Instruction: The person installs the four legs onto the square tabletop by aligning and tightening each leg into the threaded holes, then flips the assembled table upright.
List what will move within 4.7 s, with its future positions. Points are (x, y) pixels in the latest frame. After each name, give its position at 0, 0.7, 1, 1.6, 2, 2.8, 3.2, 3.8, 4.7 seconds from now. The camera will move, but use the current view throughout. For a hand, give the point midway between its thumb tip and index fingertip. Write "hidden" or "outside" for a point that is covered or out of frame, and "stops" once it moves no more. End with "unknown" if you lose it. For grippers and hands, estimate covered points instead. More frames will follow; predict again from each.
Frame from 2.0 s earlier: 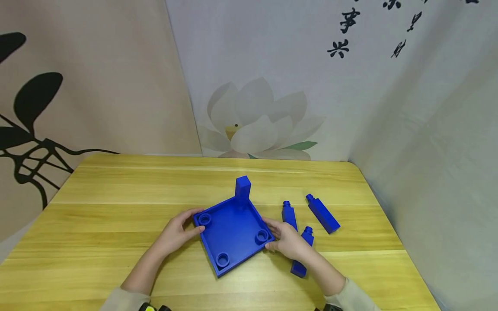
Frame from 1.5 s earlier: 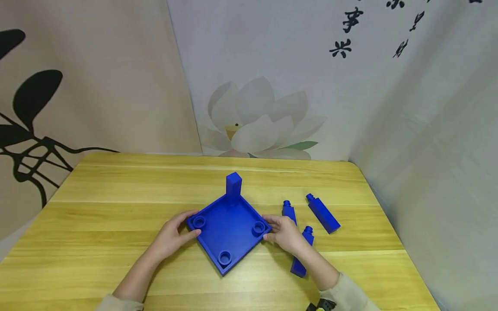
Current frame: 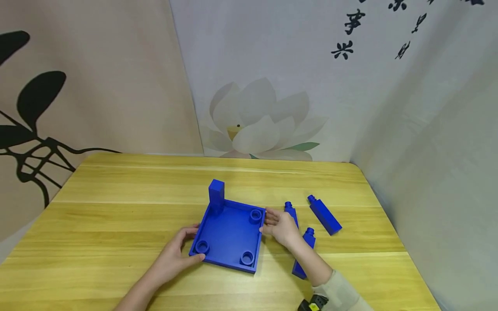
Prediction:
left hand: (199, 243) (209, 242) stops
right hand: (258, 218) (261, 214) (261, 213) (265, 208) (287, 205) (331, 212) (339, 218) (334, 221) (325, 225)

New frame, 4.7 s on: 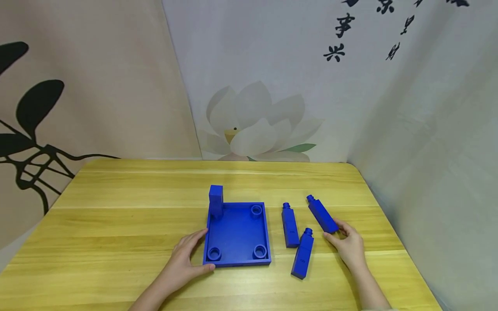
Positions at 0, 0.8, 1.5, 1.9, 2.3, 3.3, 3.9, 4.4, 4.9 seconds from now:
blue threaded table leg: (323, 215) (326, 213) (331, 206) (331, 203) (325, 198) (294, 190) (275, 190) (265, 191) (262, 195)
right hand: (323, 225) (330, 221) (336, 208) (336, 203) (332, 194) (295, 180) (273, 180) (263, 181) (259, 184)

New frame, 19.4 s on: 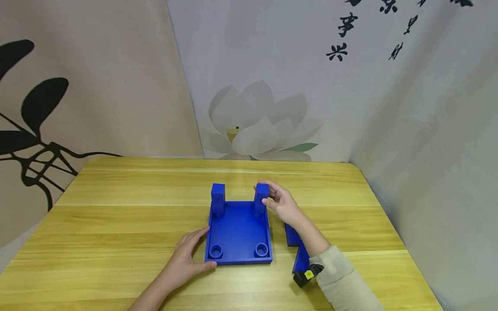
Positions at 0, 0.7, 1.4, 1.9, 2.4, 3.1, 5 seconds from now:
right hand: (255, 190) (256, 190) (269, 195) (284, 215) (294, 239) (299, 261) (294, 264)

